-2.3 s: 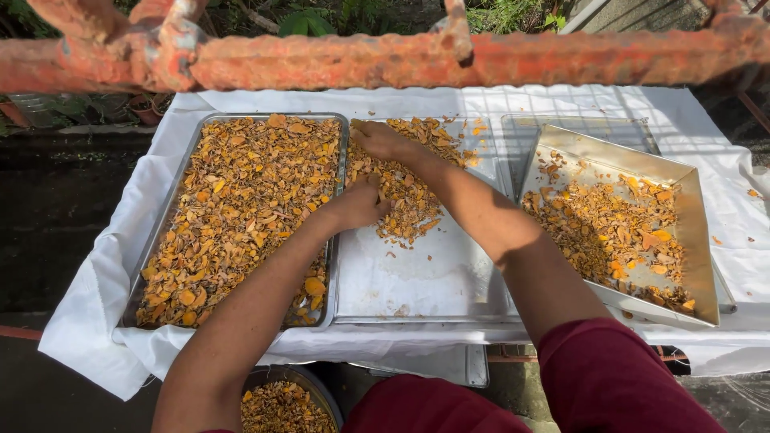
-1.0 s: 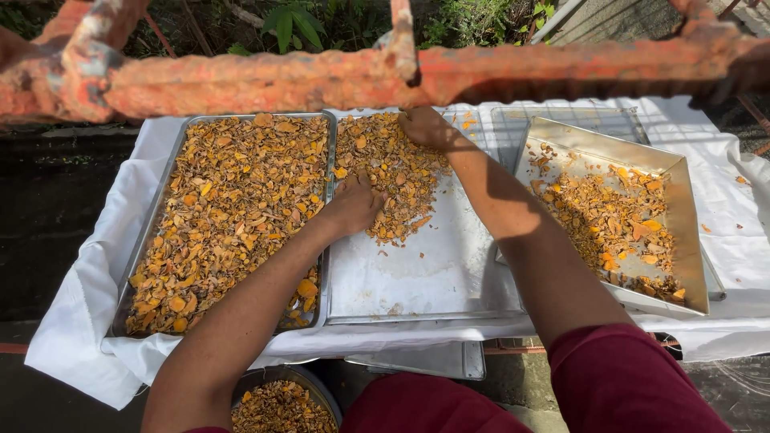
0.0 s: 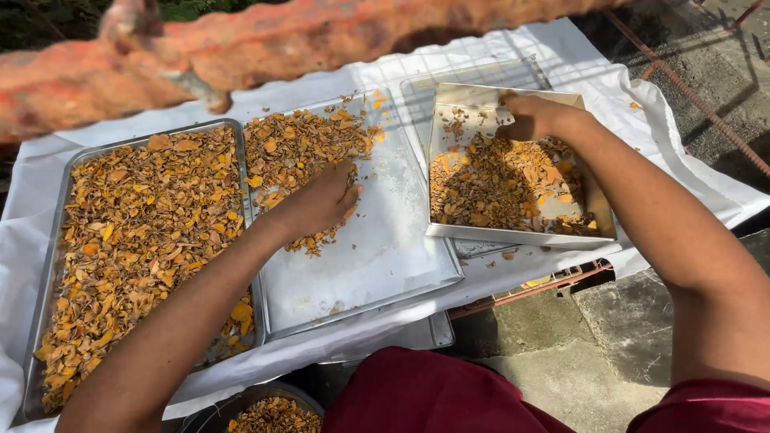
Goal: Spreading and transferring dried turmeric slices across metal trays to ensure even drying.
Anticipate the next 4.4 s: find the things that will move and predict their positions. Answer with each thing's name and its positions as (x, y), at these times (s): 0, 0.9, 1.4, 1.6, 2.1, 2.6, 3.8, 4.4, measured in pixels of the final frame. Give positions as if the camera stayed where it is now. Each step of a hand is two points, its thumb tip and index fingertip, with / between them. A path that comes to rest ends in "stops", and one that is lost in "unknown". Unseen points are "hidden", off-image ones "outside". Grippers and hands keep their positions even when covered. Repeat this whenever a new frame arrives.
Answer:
handful of dried turmeric slices: hidden (473, 190) (470, 186) (471, 187) (472, 189) (493, 186) (298, 184) (313, 177)
left hand: (360, 191)/(352, 171) (431, 216)/(433, 197) (441, 203)/(437, 204) (441, 208)/(443, 204) (447, 217)/(444, 208) (455, 211)/(469, 196) (294, 223)/(278, 200) (317, 215)/(292, 205)
right hand: (501, 126)/(500, 123) (487, 224)/(488, 185) (471, 224)/(474, 153) (469, 222)/(470, 158) (466, 225)/(460, 169) (489, 211)/(474, 168) (309, 209)/(287, 156) (324, 200)/(303, 155)

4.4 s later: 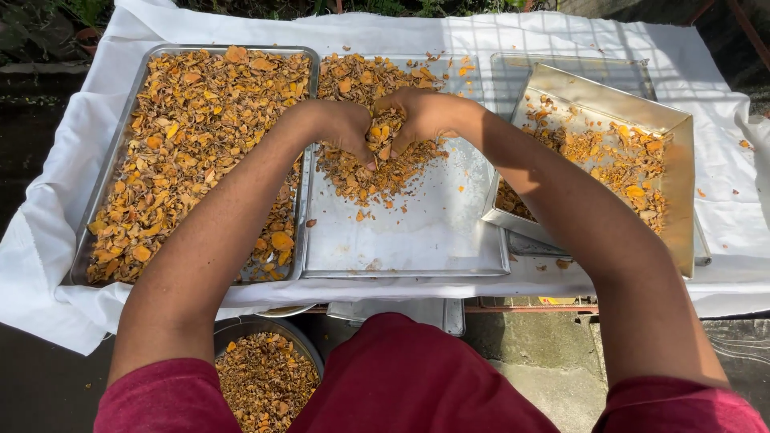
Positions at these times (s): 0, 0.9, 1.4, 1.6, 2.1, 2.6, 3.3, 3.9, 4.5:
handful of dried turmeric slices: (384, 130) (436, 88) (428, 59) (443, 51) hidden hidden hidden hidden hidden
left hand: (377, 170)/(353, 153) (416, 106)/(416, 115) (407, 73)/(405, 80) (401, 88)/(393, 82) (394, 96)/(382, 75) (387, 99)/(373, 81) (390, 101)/(373, 77) (441, 123)/(423, 97) (399, 152)/(379, 122)
right hand: (390, 157)/(378, 105) (435, 114)/(438, 70) (434, 72)/(434, 43) (436, 71)/(442, 37) (410, 58)/(399, 49) (404, 58)/(419, 44) (416, 74)/(428, 65) (438, 86)/(439, 74) (393, 106)/(404, 78)

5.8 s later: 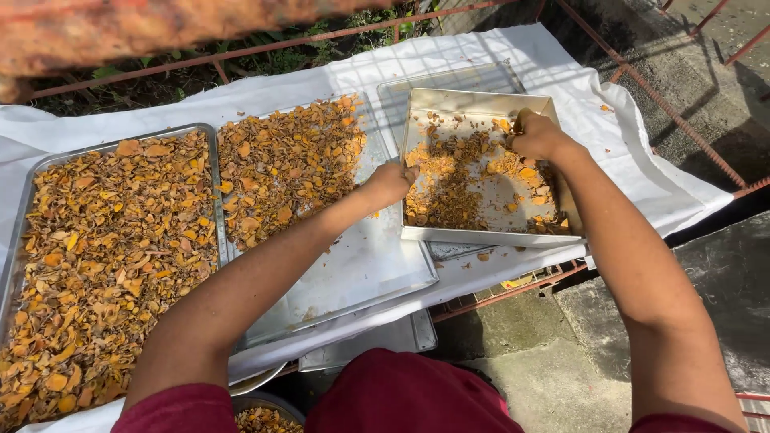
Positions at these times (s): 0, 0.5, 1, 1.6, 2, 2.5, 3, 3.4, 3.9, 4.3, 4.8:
deep square metal pan: (487, 167) (488, 121) (477, 120) (473, 121) (521, 146) (521, 155) (520, 158) (522, 158) (528, 159) (529, 158) (520, 156)
handful of dried turmeric slices: hidden hidden hidden hidden hidden hidden (490, 193) (475, 196) (472, 192) (474, 191) (527, 178)
left hand: (418, 169)/(404, 182) (392, 149)/(391, 166) (382, 156)/(377, 177) (385, 165)/(380, 185) (446, 178)/(449, 185) (454, 184)/(446, 204) (458, 192)/(459, 192) (454, 198)/(461, 187) (455, 203)/(461, 185) (464, 198)/(460, 189) (440, 173)/(432, 185)
right hand: (509, 140)/(516, 123) (577, 95)/(579, 63) (574, 95)/(565, 55) (562, 90)/(554, 55) (593, 133)/(592, 128) (539, 222)/(538, 176) (508, 221)/(493, 168) (462, 231)/(455, 168) (460, 226)/(449, 170) (456, 221)/(450, 172) (514, 197)/(505, 165)

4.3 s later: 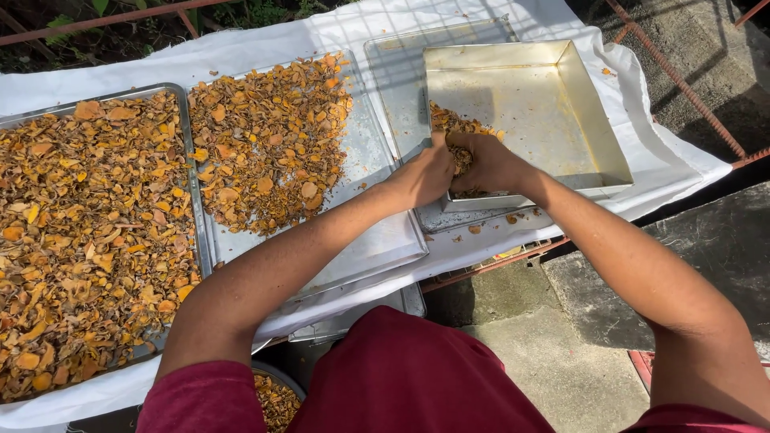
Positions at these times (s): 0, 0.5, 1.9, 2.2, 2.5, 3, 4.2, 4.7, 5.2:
handful of dried turmeric slices: (461, 159) (516, 145) (304, 190) (287, 195) (264, 200) (230, 209) hidden hidden hidden
left hand: (450, 165)/(447, 157) (425, 139)/(417, 152) (284, 210)/(280, 218) (277, 221)/(278, 211) (257, 222)/(253, 234) (219, 235)/(221, 236) (213, 244)/(219, 241) (280, 195)/(274, 200) (438, 117)/(421, 139)
right hand: (441, 191)/(436, 138) (502, 165)/(494, 131) (298, 217)/(283, 192) (278, 226)/(262, 209) (250, 233)/(257, 225) (222, 238)/(222, 229) (238, 249)/(214, 209) (308, 182)/(290, 128) (605, 120)/(616, 105)

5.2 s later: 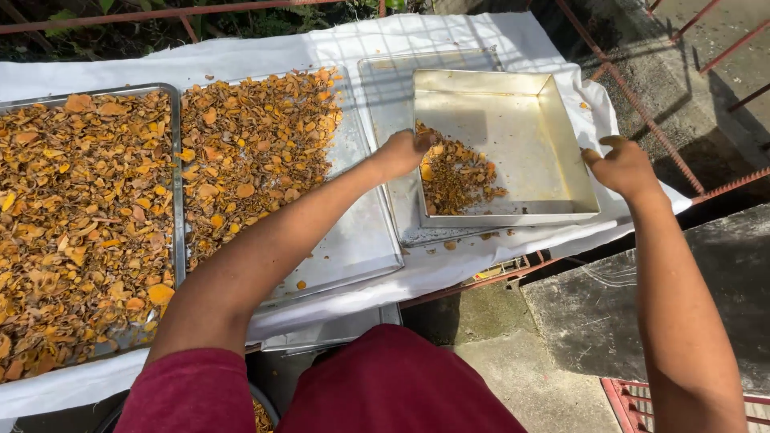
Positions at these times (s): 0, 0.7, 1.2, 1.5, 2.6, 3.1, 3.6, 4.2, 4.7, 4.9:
deep square metal pan: (499, 147) (493, 103) (485, 84) (482, 79) (450, 39) (484, 56) (504, 106) (505, 133) (503, 147) (500, 148)
handful of dried turmeric slices: hidden hidden hidden hidden hidden hidden (446, 182) (438, 198) (436, 207) (435, 208)
left hand: (429, 137)/(411, 158) (398, 113)/(396, 127) (381, 108)/(378, 127) (399, 118)/(407, 125) (418, 95)/(394, 112) (431, 74)/(406, 115) (433, 102)/(417, 136) (435, 121)/(408, 144) (431, 132)/(406, 153) (426, 137)/(411, 161)
right hand: (585, 152)/(596, 139) (589, 112)/(575, 93) (594, 81)/(571, 80) (604, 59)/(597, 52) (509, 111)/(511, 91) (454, 138)/(453, 97) (442, 213)/(428, 136) (443, 220)/(415, 164) (437, 231)/(411, 185) (432, 236)/(409, 191)

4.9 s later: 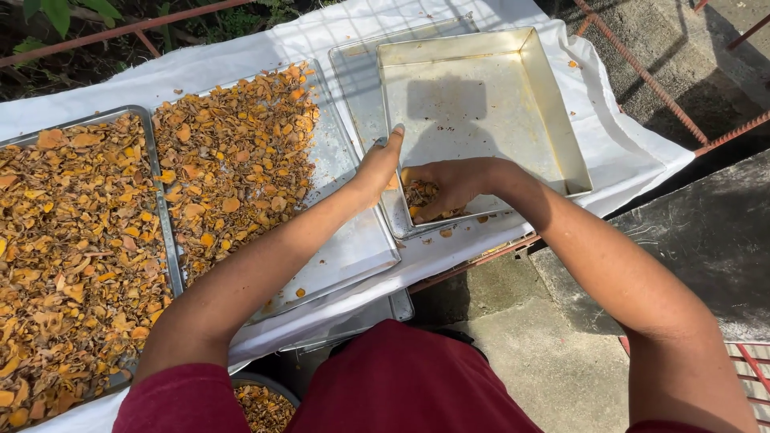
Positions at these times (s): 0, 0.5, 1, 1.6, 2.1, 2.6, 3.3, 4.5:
handful of dried turmeric slices: (421, 195) (420, 191) (444, 147) (249, 143) (211, 144) (283, 157) (298, 152) hidden
left hand: (402, 123)/(393, 148) (400, 133)/(392, 148) (370, 159)/(370, 159) (227, 157)/(228, 137) (188, 157)/(174, 140) (275, 171)/(259, 188) (294, 173)/(288, 186) (276, 189)/(253, 157)
right hand: (421, 225)/(394, 181) (415, 215)/(394, 189) (427, 156)/(419, 147) (211, 143)/(206, 116) (167, 145)/(176, 113) (260, 166)/(259, 156) (281, 166)/(283, 140) (269, 145)/(266, 125)

